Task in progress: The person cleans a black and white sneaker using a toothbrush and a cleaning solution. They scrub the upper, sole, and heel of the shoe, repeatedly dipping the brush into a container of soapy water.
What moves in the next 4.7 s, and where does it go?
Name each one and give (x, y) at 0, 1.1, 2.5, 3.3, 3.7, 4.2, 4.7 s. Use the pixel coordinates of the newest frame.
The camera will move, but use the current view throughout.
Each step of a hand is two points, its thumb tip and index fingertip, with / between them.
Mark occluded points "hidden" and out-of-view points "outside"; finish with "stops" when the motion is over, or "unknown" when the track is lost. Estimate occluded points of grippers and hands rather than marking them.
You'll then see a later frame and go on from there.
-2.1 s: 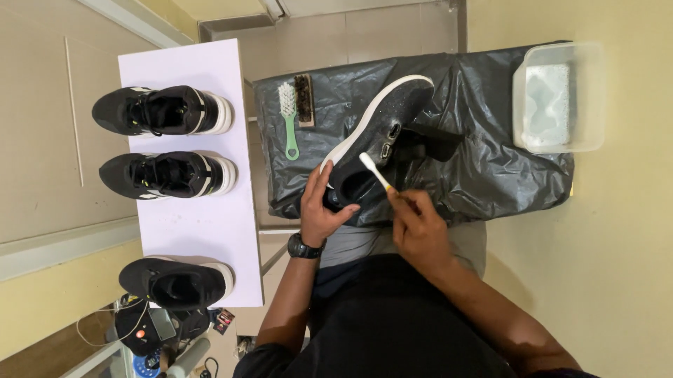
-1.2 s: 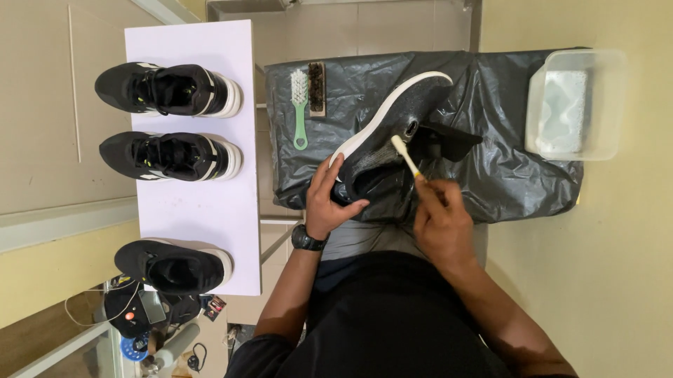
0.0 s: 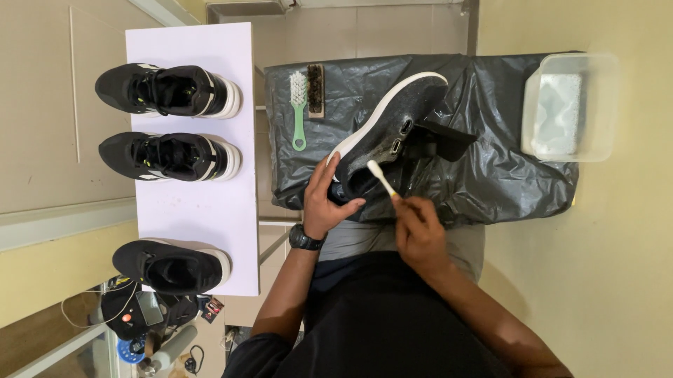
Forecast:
white and yellow toothbrush: (388, 187) (373, 188) (415, 138) (382, 173) (436, 126) (442, 123) (394, 162)
right hand: (403, 210)/(393, 202) (397, 209)/(382, 200) (428, 163)/(419, 150) (401, 197)/(389, 186) (448, 159)/(439, 142) (452, 153)/(443, 139) (418, 182)/(401, 175)

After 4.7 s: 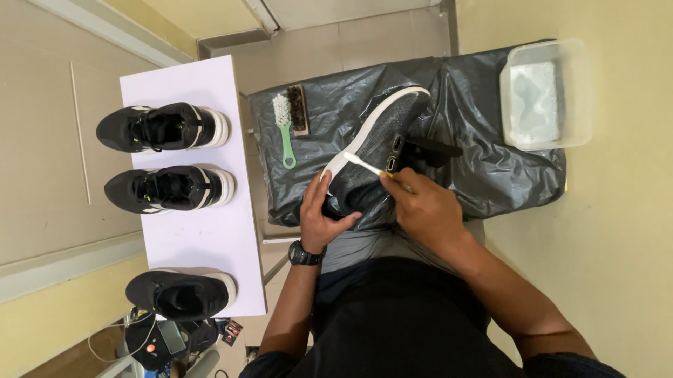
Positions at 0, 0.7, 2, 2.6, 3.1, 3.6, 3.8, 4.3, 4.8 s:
black strap sneaker with white sole: (372, 149) (374, 150) (373, 150) (374, 159) (365, 188) (362, 182) (355, 174) (366, 173) (358, 178)
white and yellow toothbrush: (374, 170) (437, 117) (355, 191) (503, 137) (549, 114) (541, 112) (556, 110) (534, 103) (558, 137)
left hand: (360, 212)/(326, 172) (360, 213)/(328, 173) (361, 214)/(323, 171) (331, 193)/(344, 166) (342, 145)/(366, 165) (372, 125)/(396, 149) (359, 111)/(389, 110) (389, 160)/(400, 133) (390, 169)/(387, 142)
right hand: (400, 187)/(383, 181) (446, 145)/(437, 130) (384, 209)/(365, 202) (510, 169)/(515, 148) (564, 149)/(553, 127) (559, 144)/(545, 122) (566, 150)/(560, 123) (551, 126)/(538, 111) (563, 173)/(566, 148)

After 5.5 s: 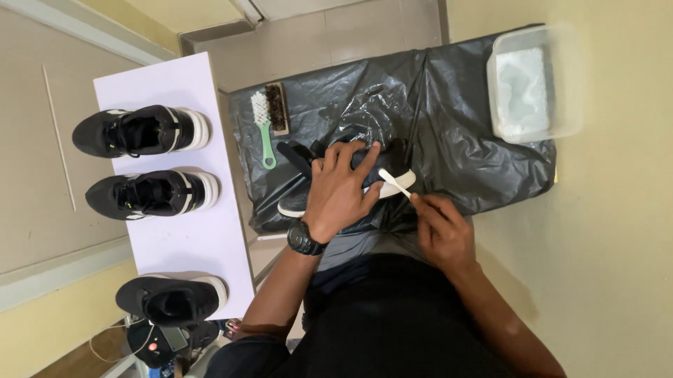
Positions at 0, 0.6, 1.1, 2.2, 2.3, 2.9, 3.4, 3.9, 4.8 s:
black strap sneaker with white sole: (347, 185) (352, 186) (362, 186) (372, 138) (371, 137) (383, 130) (375, 135) (372, 138) (345, 138)
white and yellow toothbrush: (404, 190) (436, 183) (439, 187) (420, 143) (412, 150) (398, 186) (400, 181) (420, 161) (541, 95)
left hand: (380, 183)/(378, 149) (394, 191)/(385, 158) (399, 169)/(383, 170) (355, 158)/(372, 135) (352, 156)/(369, 131) (353, 155)/(365, 130) (345, 157)/(352, 130) (343, 163)/(355, 132) (318, 163)/(330, 155)
right hand: (422, 207)/(411, 196) (444, 202)/(442, 189) (444, 210)/(447, 192) (441, 164)/(435, 156) (434, 170)/(424, 163) (418, 202)/(409, 193) (432, 200)/(409, 191) (451, 185)/(434, 174) (549, 127)/(550, 102)

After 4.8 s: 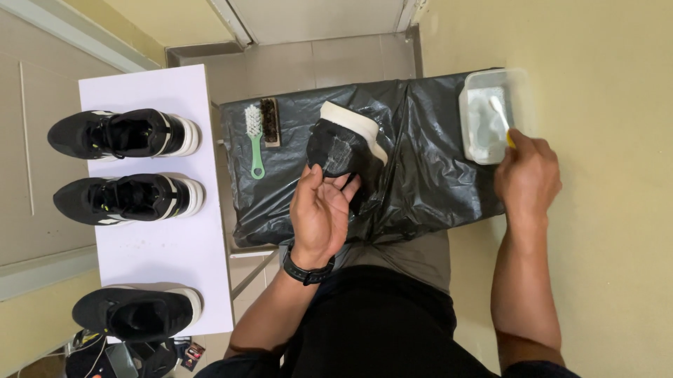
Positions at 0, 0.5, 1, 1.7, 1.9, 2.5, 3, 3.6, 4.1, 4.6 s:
black strap sneaker with white sole: (345, 147) (345, 144) (346, 156) (341, 163) (340, 163) (342, 167) (347, 167) (342, 165) (346, 165) (343, 161)
white and yellow toothbrush: (506, 126) (487, 165) (371, 199) (390, 191) (375, 189) (393, 181) (365, 182) (363, 191) (369, 191) (370, 202)
left hand: (318, 168)/(330, 162) (321, 170)/(335, 148) (336, 189)/(330, 162) (326, 194)/(315, 159) (328, 196)/(316, 162) (328, 200)/(315, 164) (338, 197)/(325, 162) (333, 197)/(317, 162) (335, 197)/(319, 165) (334, 195)/(325, 157)
right hand: (513, 153)/(513, 132) (488, 189)/(495, 169) (393, 222)/(381, 205) (398, 217)/(395, 198) (392, 216)/(384, 197) (408, 206)/(399, 188) (405, 201)/(376, 185) (403, 209)/(377, 202) (407, 211)/(380, 203) (407, 227)/(384, 207)

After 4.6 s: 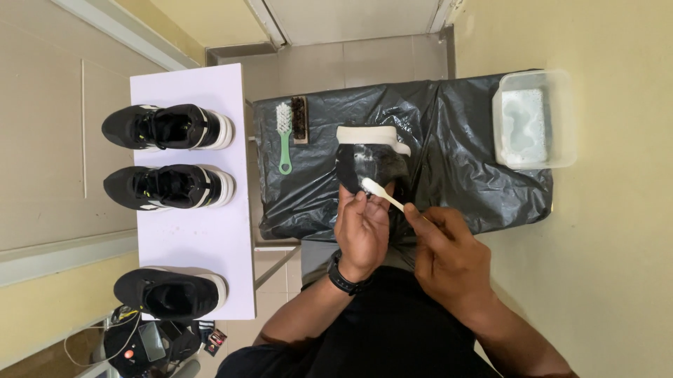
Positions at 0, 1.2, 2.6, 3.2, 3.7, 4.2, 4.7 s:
black strap sneaker with white sole: (370, 161) (343, 170) (364, 174) (367, 176) (365, 175) (366, 178) (374, 177)
white and yellow toothbrush: (395, 203) (387, 212) (373, 214) (401, 202) (365, 215) (403, 186) (371, 195)
left hand: (360, 194)/(352, 157) (340, 191)/(348, 182) (326, 186)/(354, 174) (330, 190)/(355, 174) (326, 189)/(361, 179) (337, 194)/(361, 183) (373, 202)/(374, 197)
right hand: (431, 230)/(409, 208) (393, 233)/(390, 213) (391, 231)/(378, 221) (414, 222)/(405, 209) (384, 234)/(371, 226) (419, 206)/(409, 191) (391, 219)/(376, 200)

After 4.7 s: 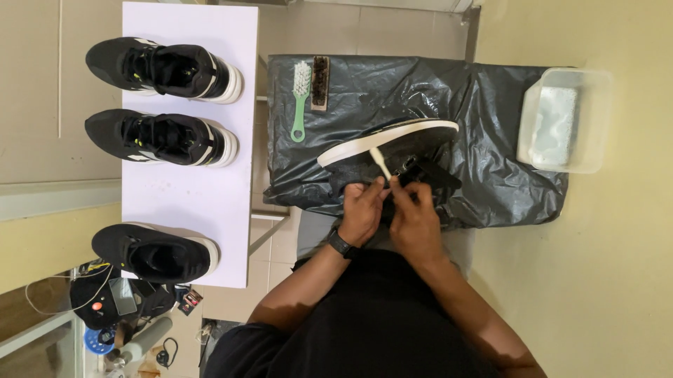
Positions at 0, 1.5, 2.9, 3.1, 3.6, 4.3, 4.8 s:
white and yellow toothbrush: (387, 174) (382, 175) (361, 175) (349, 174) (393, 156) (360, 179) (418, 160)
right hand: (404, 202)/(392, 181) (403, 196)/(388, 180) (384, 192)/(366, 181) (374, 187)/(355, 180) (419, 174)/(399, 162) (383, 195)/(367, 191) (436, 186)/(424, 169)

